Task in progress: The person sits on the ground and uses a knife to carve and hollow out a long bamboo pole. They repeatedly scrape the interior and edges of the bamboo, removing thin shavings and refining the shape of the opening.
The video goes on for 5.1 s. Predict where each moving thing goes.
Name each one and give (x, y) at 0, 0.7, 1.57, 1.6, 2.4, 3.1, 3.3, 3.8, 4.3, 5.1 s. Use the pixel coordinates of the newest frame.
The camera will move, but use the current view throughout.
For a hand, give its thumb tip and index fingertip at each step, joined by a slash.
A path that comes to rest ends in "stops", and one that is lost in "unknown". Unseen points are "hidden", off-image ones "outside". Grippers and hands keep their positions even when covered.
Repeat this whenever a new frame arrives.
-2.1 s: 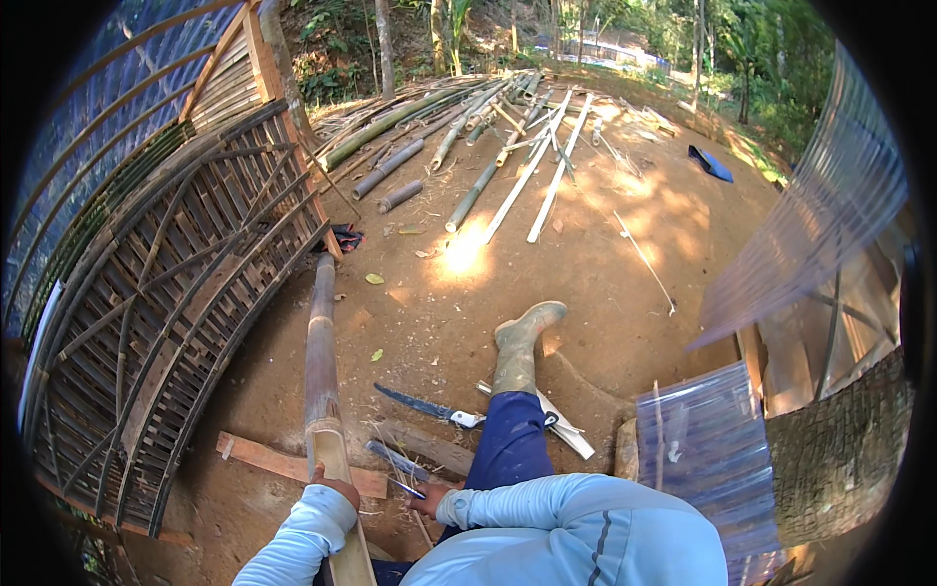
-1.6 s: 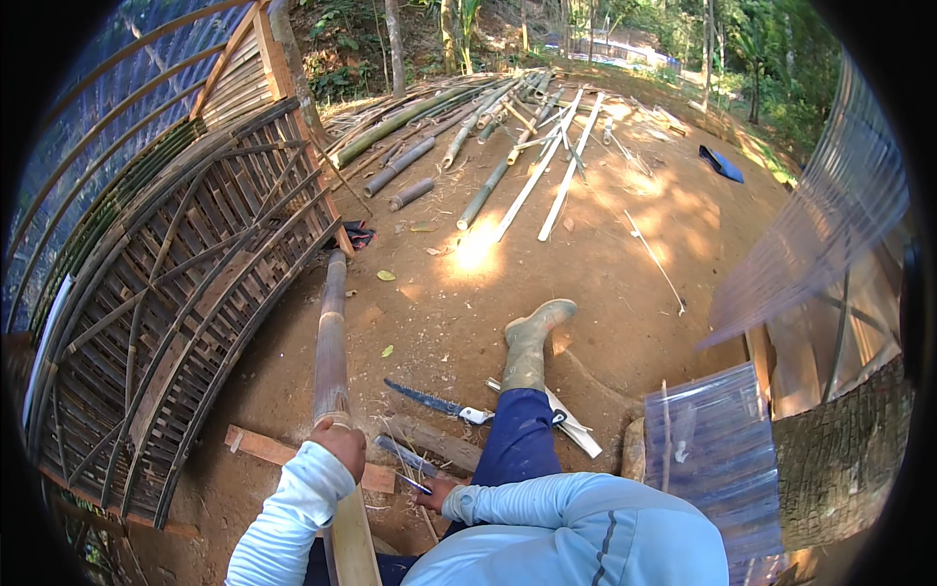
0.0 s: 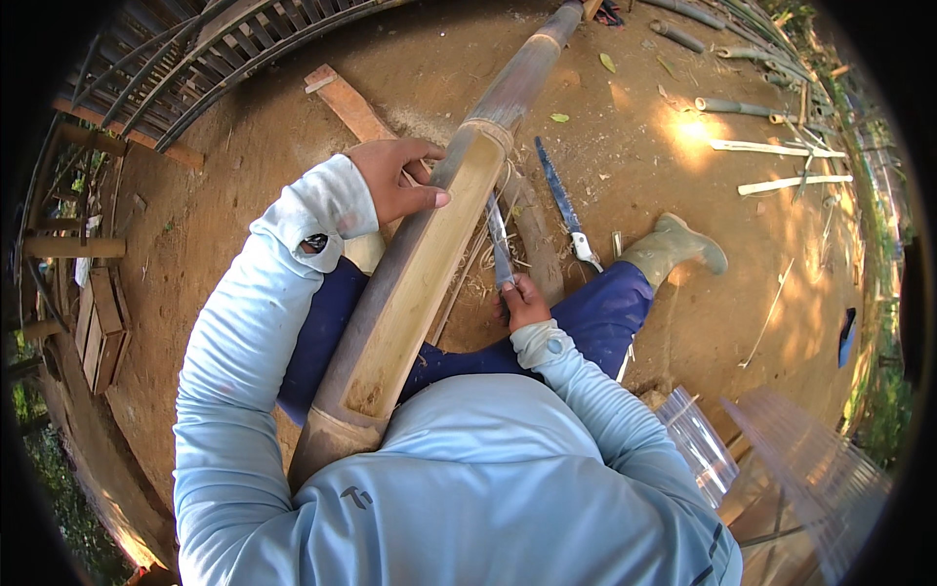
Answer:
long bamboo pole with carved opening: (451, 198) (455, 201) (448, 215) (450, 215) (441, 227) (442, 228) (444, 229) (443, 229) (446, 231) (451, 247)
small carving knife: (507, 278) (501, 276) (507, 211) (507, 208) (487, 219) (484, 235) (484, 237) (480, 247) (473, 233) (494, 210)
left hand: (442, 201)/(436, 156) (445, 204)/(440, 157) (460, 207)/(506, 160) (462, 211)/(508, 164) (444, 212)/(477, 201) (439, 225)/(471, 214) (441, 227)/(470, 217) (435, 243)/(463, 229) (424, 221)/(436, 149) (433, 307)/(404, 235)
right hand: (503, 283)/(498, 287) (500, 283)/(494, 286) (512, 213)/(515, 230) (510, 209)/(515, 224) (488, 216)/(499, 229) (484, 233)/(496, 246) (483, 236)/(495, 249) (478, 249)/(489, 260) (478, 240)/(490, 253) (497, 214)/(505, 225)

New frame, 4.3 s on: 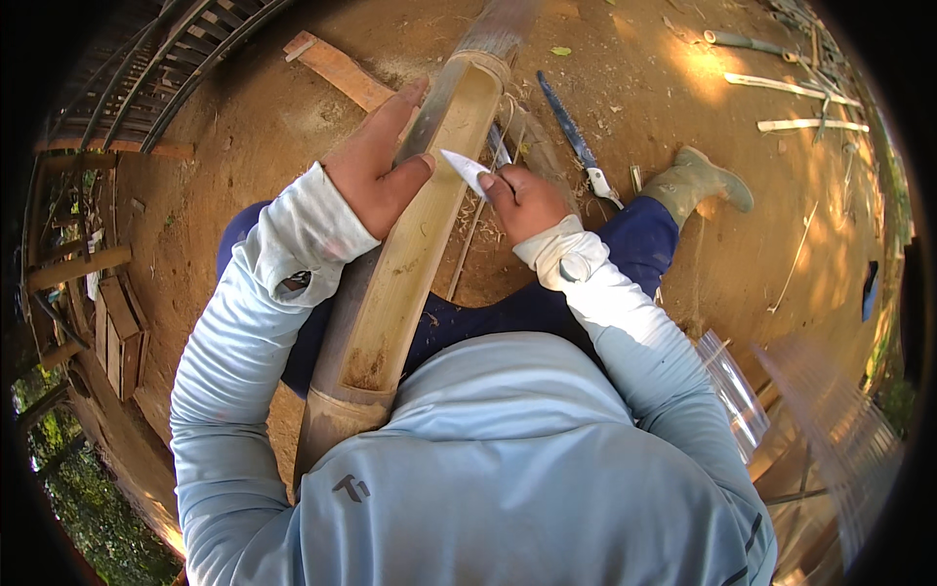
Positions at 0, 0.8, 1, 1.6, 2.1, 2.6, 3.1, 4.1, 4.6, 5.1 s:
long bamboo pole with carved opening: (438, 173) (448, 190) (445, 195) (433, 188) (430, 192) (430, 193) (429, 189) stops
small carving knife: (474, 174) (497, 148) (497, 149) (504, 155) (499, 179) (491, 167) (487, 198) (482, 233) (471, 214) (475, 271)
left hand: (411, 166)/(416, 86) (434, 259)/(396, 185) (432, 290)/(400, 198) (422, 299)/(402, 202) (421, 298)/(402, 200) (419, 295)/(403, 198) (415, 293)/(398, 197) (416, 267)/(401, 200) (428, 244)/(398, 202) (427, 249)/(398, 206)
right hand: (480, 181)/(496, 194) (500, 152)/(510, 163) (500, 150)/(519, 164) (504, 158)/(525, 173) (498, 182)/(524, 195) (490, 179)/(516, 193) (488, 202)/(512, 211) (486, 238)/(504, 244) (474, 216)/(493, 224) (473, 267)/(490, 274)

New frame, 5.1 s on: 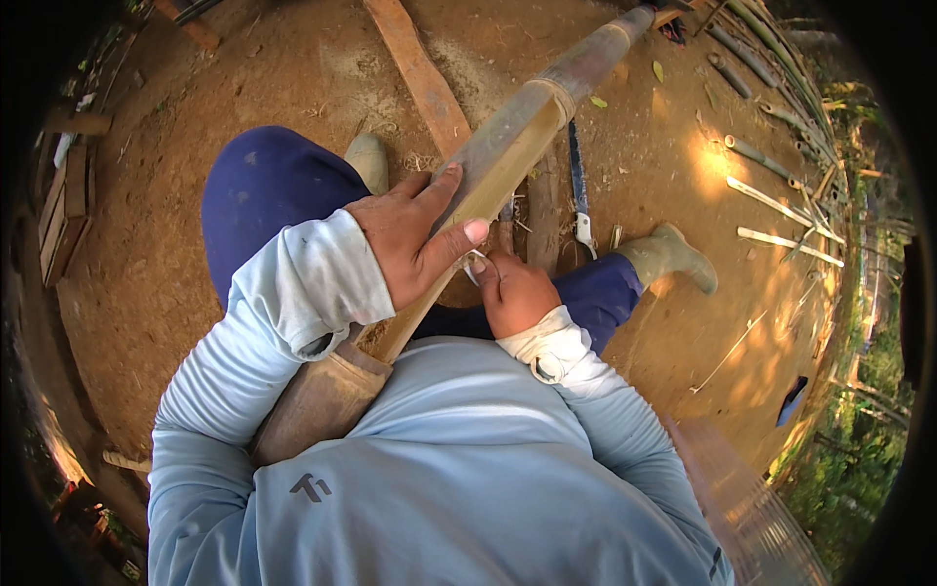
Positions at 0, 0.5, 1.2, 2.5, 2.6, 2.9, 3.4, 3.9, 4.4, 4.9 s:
long bamboo pole with carved opening: (489, 167) (485, 181) (476, 196) (467, 216) (469, 216) (468, 212) (475, 210) (476, 216) (479, 215) (477, 208)
small carving knife: (474, 267) (451, 295) (417, 351) (420, 375) (420, 375) (412, 371) (413, 363) (416, 370) (487, 375) (566, 346)
left hand: (473, 226)/(440, 175) (462, 219)/(450, 167) (457, 215)/(457, 158) (394, 309)/(385, 305) (392, 309)/(386, 305) (385, 308)/(390, 305) (387, 306)/(391, 303) (390, 303)/(374, 306) (392, 314)/(390, 312) (404, 389)/(412, 384)
right hand: (477, 262)/(486, 275) (455, 301)/(472, 309) (421, 354)/(449, 355) (494, 422)/(448, 373) (486, 428)/(446, 372) (479, 416)/(428, 367) (474, 400)/(424, 356) (474, 412)/(437, 364) (537, 399)/(498, 366) (578, 384)/(572, 332)

